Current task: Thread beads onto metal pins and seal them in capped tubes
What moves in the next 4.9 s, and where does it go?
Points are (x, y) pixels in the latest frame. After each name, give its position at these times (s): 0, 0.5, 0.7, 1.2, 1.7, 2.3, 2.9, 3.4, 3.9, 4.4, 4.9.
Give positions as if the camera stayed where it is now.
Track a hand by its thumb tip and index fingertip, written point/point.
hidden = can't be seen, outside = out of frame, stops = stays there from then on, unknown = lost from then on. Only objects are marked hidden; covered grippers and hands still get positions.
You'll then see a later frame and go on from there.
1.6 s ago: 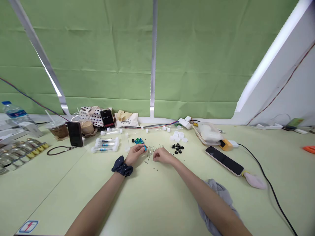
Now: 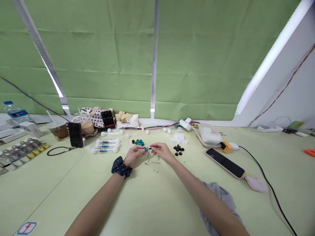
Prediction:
right hand: (152, 148)/(150, 147) (152, 149)/(151, 148) (152, 149)/(151, 148) (152, 147)/(153, 148) (152, 148)/(152, 152) (152, 147)/(154, 152) (152, 148)/(153, 148) (152, 149)/(151, 145) (153, 149)/(152, 145) (153, 148)/(155, 152) (151, 150)/(154, 157)

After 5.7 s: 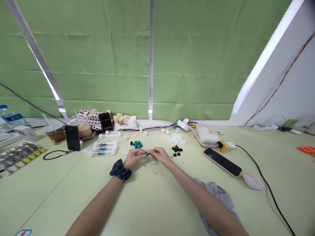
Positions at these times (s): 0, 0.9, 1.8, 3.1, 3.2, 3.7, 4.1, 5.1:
left hand: (146, 156)/(145, 154) (145, 156)/(144, 153) (146, 157)/(145, 155) (147, 157)/(145, 155) (146, 157)/(145, 155) (147, 158)/(145, 156) (146, 156)/(144, 154) (141, 147)/(144, 143)

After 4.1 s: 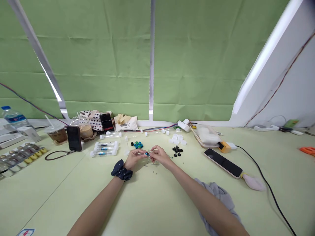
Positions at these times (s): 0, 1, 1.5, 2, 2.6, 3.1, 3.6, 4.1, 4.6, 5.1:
metal pin with blue beads: (147, 154) (147, 152) (120, 138) (127, 143) (125, 146) (125, 147) hidden hidden hidden hidden
clear plastic tube: (126, 146) (126, 146) (126, 146) (126, 146) (126, 146) (127, 150) (128, 151) (146, 153) hidden hidden
left hand: (146, 157)/(145, 154) (142, 147)/(145, 143) (119, 137)/(121, 134) (126, 139)/(127, 137) (125, 140)/(128, 138) (124, 140)/(127, 141) (130, 145)/(127, 137) (147, 154)/(147, 145) (148, 154)/(151, 147) (140, 149)/(142, 153)
right hand: (149, 153)/(152, 151) (151, 151)/(150, 153) (152, 150)/(152, 152) (153, 149)/(152, 152) (158, 145)/(159, 148) (156, 166)/(156, 164) (157, 163)/(156, 163) (155, 147)/(154, 148) (160, 144)/(159, 144) (185, 146)/(185, 144)

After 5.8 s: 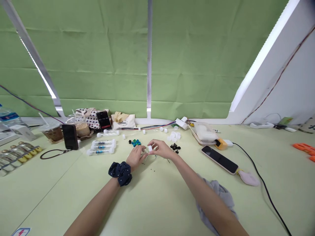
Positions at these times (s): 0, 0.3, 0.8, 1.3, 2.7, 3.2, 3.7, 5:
clear plastic tube: (146, 151) hidden hidden hidden hidden hidden (109, 136) (109, 136)
white tube cap: (150, 149) (147, 150) (147, 152) (146, 151) (117, 133) stops
left hand: (147, 154)/(146, 150) (148, 155)/(145, 152) (147, 156)/(148, 146) (146, 156)/(149, 153) (112, 138)/(116, 132) (120, 136)/(120, 133) (135, 138)/(135, 137) (143, 150)/(143, 148)
right hand: (150, 154)/(149, 147) (146, 156)/(145, 149) (145, 157)/(146, 150) (145, 157)/(145, 149) (175, 137)/(174, 138) (176, 138)/(175, 138) (175, 139)/(174, 139) (156, 156)/(152, 154)

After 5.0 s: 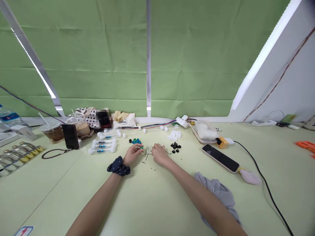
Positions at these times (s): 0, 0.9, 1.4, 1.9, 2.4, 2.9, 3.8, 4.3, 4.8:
thin metal pin: hidden (148, 150) (147, 149) (140, 144) stops
left hand: (143, 150)/(143, 147) (148, 154)/(147, 152) (148, 154)/(149, 151) (142, 148)/(142, 144) stops
right hand: (156, 155)/(153, 154) (151, 149)/(149, 151) (151, 144)/(150, 140) (158, 154)/(158, 153) (158, 152)/(158, 152) (148, 159)/(147, 158) (157, 166)/(156, 166) (158, 174)/(157, 173) (160, 172)/(157, 172)

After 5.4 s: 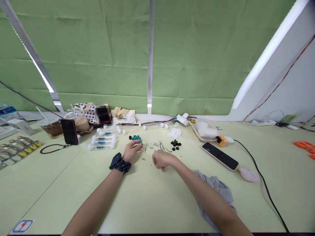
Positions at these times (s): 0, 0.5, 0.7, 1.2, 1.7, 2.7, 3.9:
green bead: (141, 143) (141, 143) (141, 143) (141, 143) (141, 143) (147, 148) (148, 149)
thin metal pin: (140, 140) (140, 140) (140, 140) (140, 140) (140, 141) (145, 144) (147, 146)
left hand: (142, 145)/(142, 141) (142, 145)/(142, 141) (142, 145)/(142, 141) (142, 145)/(142, 142) (142, 145)/(142, 141) (148, 151)/(147, 147) (150, 153)/(148, 150)
right hand: (161, 168)/(156, 167) (161, 168)/(156, 168) (162, 168)/(157, 168) (162, 166)/(157, 166) (162, 164)/(156, 165) (151, 147)/(148, 148) (150, 149)/(150, 150)

